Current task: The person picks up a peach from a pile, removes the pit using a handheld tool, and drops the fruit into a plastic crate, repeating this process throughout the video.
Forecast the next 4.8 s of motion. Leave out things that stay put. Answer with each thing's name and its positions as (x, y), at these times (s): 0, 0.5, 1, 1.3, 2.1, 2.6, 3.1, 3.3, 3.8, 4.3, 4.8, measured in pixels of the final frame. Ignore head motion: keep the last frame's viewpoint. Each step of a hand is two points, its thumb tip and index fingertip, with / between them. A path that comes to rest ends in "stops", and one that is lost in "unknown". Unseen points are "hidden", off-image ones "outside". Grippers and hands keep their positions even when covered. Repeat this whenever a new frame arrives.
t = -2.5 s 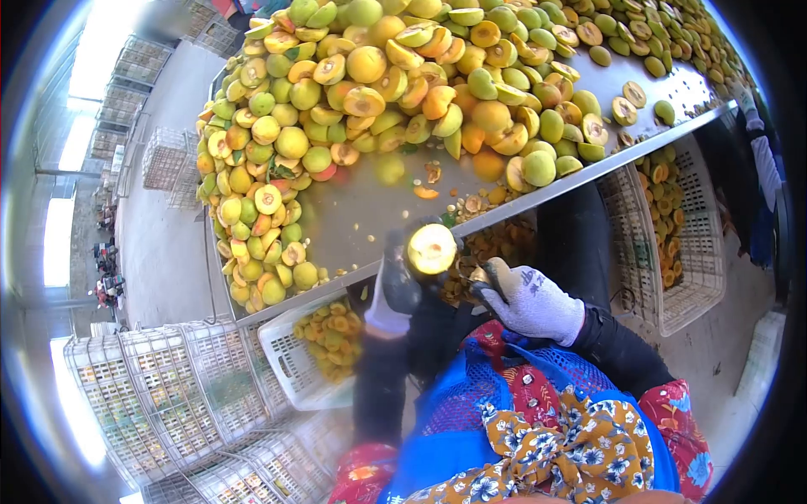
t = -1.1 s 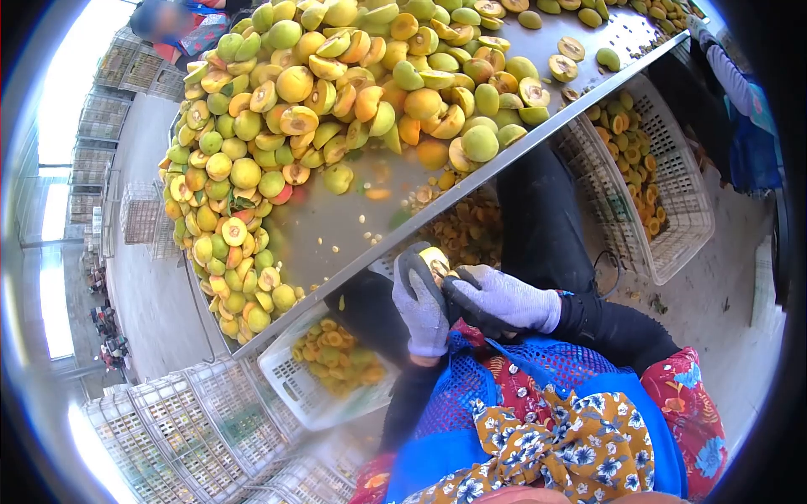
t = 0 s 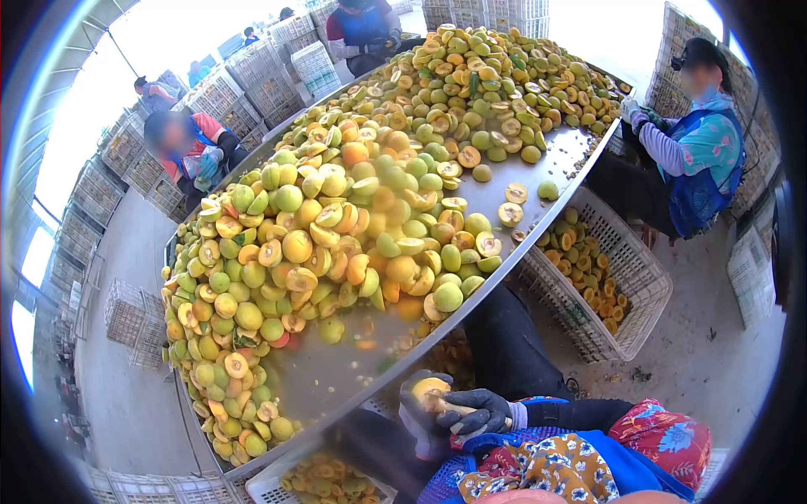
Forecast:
wooden-handled pitting tool: (451, 406) (439, 402) (444, 393) (420, 376) (426, 403) (443, 409) (450, 410) (455, 401) (447, 414) (435, 377) (418, 396)
yellow-green peach half: (332, 330) (332, 330) (355, 355) (372, 372) (409, 392) (424, 394) (438, 396) (426, 406) hidden hidden hidden
yellow peach half: hidden hidden hidden hidden hidden hidden hidden hidden hidden (327, 315) (397, 390)
left hand: (399, 392)/(421, 374) (294, 436)/(275, 434) (344, 322)/(329, 323) (341, 361)/(368, 357) (389, 391)/(395, 382) (412, 390)/(417, 382) (443, 397)/(439, 385) (441, 412)/(427, 393) (315, 439)/(293, 427) (325, 311)/(310, 311) (392, 391)/(385, 375)
right hand: (455, 392)/(433, 407) (434, 414)/(438, 414) (442, 399)/(447, 400) (425, 392)/(417, 375) (424, 421)/(427, 408) (434, 396)/(439, 419) (441, 398)/(448, 419) (442, 419)/(452, 409) (440, 407)/(457, 424) (435, 386)/(442, 391) (418, 407)/(429, 394)

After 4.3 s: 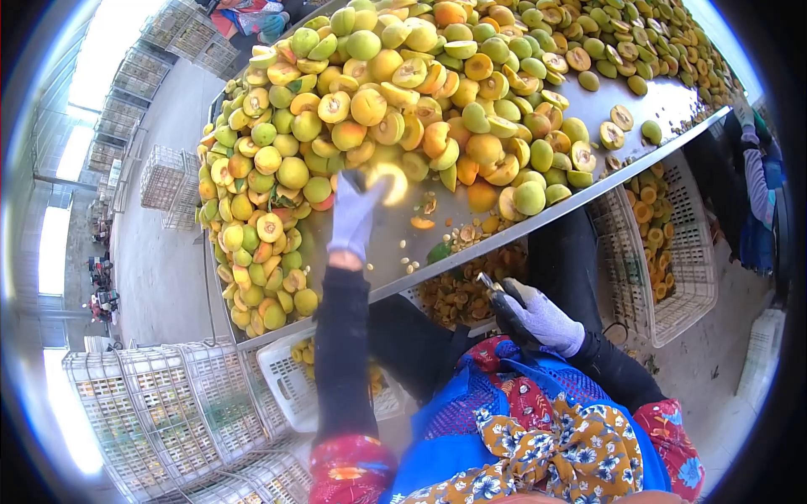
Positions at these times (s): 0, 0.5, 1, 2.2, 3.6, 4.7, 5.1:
wooden-handled pitting tool: (496, 290) (472, 307) (493, 322) (486, 295) (471, 322) (458, 297) (460, 310)
yellow peach half: (387, 184) (451, 294) (475, 296) hidden hidden hidden hidden
pale yellow peach half: hidden hidden hidden hidden hidden (415, 270) (441, 300)
left hand: (386, 178)/(368, 175) (446, 294)/(440, 271) (454, 295)/(472, 280) (366, 155)/(363, 165) (444, 279)/(456, 273) (413, 271)/(411, 253) (452, 303)/(433, 279)
right hand: (494, 301)/(497, 307) (468, 320)/(483, 307) (493, 306)/(493, 332) (487, 297)/(486, 311) (479, 302)/(475, 334) (459, 312)/(468, 305) (459, 325)/(469, 314)

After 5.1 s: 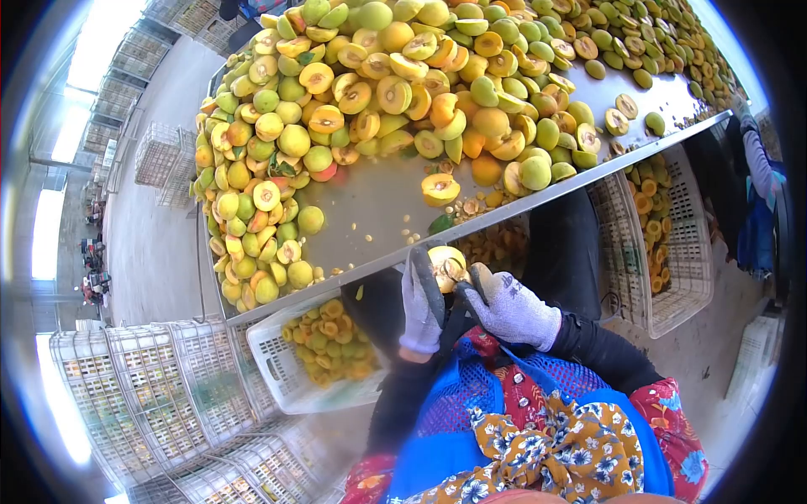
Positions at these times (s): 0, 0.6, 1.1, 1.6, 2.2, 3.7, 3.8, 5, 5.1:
wooden-handled pitting tool: (465, 280) (482, 274) (483, 278) (482, 291) (498, 303) (490, 264) (489, 267) (491, 299) (484, 295)
pale yellow peach half: (445, 268) (456, 264) (464, 267) (468, 279) (481, 276) hidden hidden hidden hidden
orange-yellow peach half: (440, 189) (440, 189) (440, 189) (440, 189) (440, 189) (462, 252) (465, 259) (428, 270) (398, 289)
left hand: (457, 271)/(438, 245) (440, 256)/(455, 251) (435, 257)/(461, 248) (464, 271)/(467, 263) (469, 267)/(483, 259) (440, 233)/(460, 232) (451, 242)/(464, 238) (424, 263)/(441, 259) (373, 285)/(384, 278)
right hand: (464, 294)/(474, 284) (480, 287)/(486, 284) (482, 295)/(493, 283) (484, 306)/(497, 292) (496, 281)/(495, 310) (487, 280)/(502, 268) (487, 283)/(501, 272) (488, 280)/(484, 311) (489, 279)/(483, 311)

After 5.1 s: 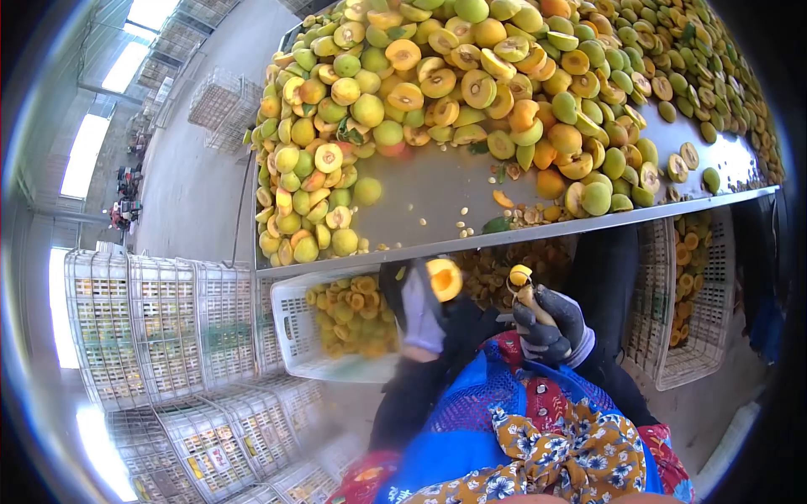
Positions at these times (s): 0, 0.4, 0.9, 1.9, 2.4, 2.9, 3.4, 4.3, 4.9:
wooden-handled pitting tool: (531, 304) (512, 296) (516, 276) (537, 303) (546, 314) (554, 317) (549, 307) (522, 262) (533, 274)
green-skinned peach half: (367, 190) (367, 190) (464, 235) (519, 278) (536, 284) (543, 290) hidden hidden hidden
pale yellow peach half: hidden hidden hidden hidden hidden hidden hidden (483, 228) (518, 258)
left hand: (420, 269)/(431, 265) (369, 198)/(347, 193) (449, 249)/(455, 213) (506, 267)/(518, 257) (528, 279)/(532, 267) (531, 277)/(542, 270) (391, 282)/(372, 270) (459, 211)/(491, 221) (506, 261)/(511, 234)
right hand: (539, 289)/(526, 319) (511, 299)/(510, 311) (517, 295)/(522, 281) (541, 285)/(530, 310) (547, 298)/(543, 323) (559, 300)/(559, 323) (552, 297)/(531, 306) (523, 282)/(533, 273) (532, 291)/(544, 284)

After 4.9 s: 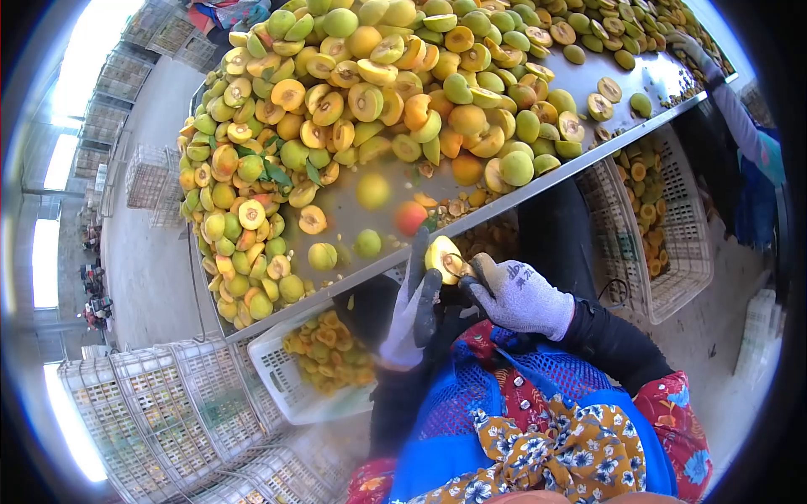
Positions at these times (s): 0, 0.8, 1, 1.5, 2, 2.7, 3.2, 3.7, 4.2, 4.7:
wooden-handled pitting tool: (465, 270) (468, 297) (472, 299) (504, 297) (474, 290) (459, 246) (480, 206) (445, 291) (470, 307) (499, 285)
pale yellow peach half: (443, 260) (452, 281) (459, 281) (449, 281) hidden hidden hidden hidden hidden hidden
golden peach half: (323, 256) (323, 256) (323, 256) (323, 256) (326, 267) (419, 273) (390, 272) (415, 285) (450, 281) (435, 297)
golden peach half: hidden hidden hidden hidden hidden (441, 254) (434, 181) stops
left hand: (429, 268)/(430, 237) (430, 269)/(444, 264) (437, 271)/(449, 265) (442, 275)/(438, 266) (328, 266)/(298, 266) (450, 285)/(421, 247) (380, 275)/(396, 246) (393, 268)/(425, 262) (430, 258)/(450, 262) (438, 287)/(422, 266)
right hand: (469, 287)/(481, 275) (470, 311)/(484, 297) (471, 311)/(479, 306) (506, 269)/(504, 305) (479, 300)/(485, 300) (444, 258)/(441, 260) (469, 200)/(466, 210) (448, 307)/(461, 290) (463, 293)/(470, 324) (502, 258)/(495, 302)

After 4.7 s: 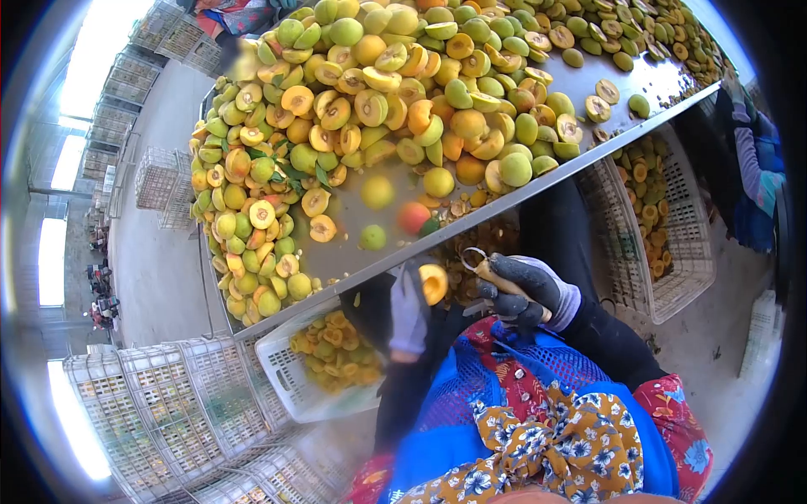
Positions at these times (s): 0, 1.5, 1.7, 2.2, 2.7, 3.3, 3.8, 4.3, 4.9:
wooden-handled pitting tool: (494, 277) (451, 281) (458, 295) (478, 283) (486, 280) (468, 267) (471, 273) (468, 273) (467, 283)
small green peach half: (373, 237) (433, 266) (437, 265) hidden hidden hidden hidden hidden hidden
red-skinned peach half: (414, 218) (414, 218) (414, 218) (414, 218) (422, 231) (438, 254) (458, 257) (451, 257) (447, 259)
left hand: (439, 281)/(424, 261) (410, 251)/(436, 247) (415, 257)/(438, 251) (375, 304)/(362, 297) (430, 208)/(403, 201) (404, 232)/(439, 228) (438, 257)/(436, 241) (435, 254)/(436, 241) (433, 250)/(436, 243)
right hand: (498, 252)/(491, 294) (449, 293)/(460, 281) (449, 280)/(453, 308) (479, 264)/(474, 298) (486, 284)/(493, 295) (472, 283)/(484, 272) (468, 286)/(475, 291) (468, 292)/(472, 281) (464, 296)/(464, 306)

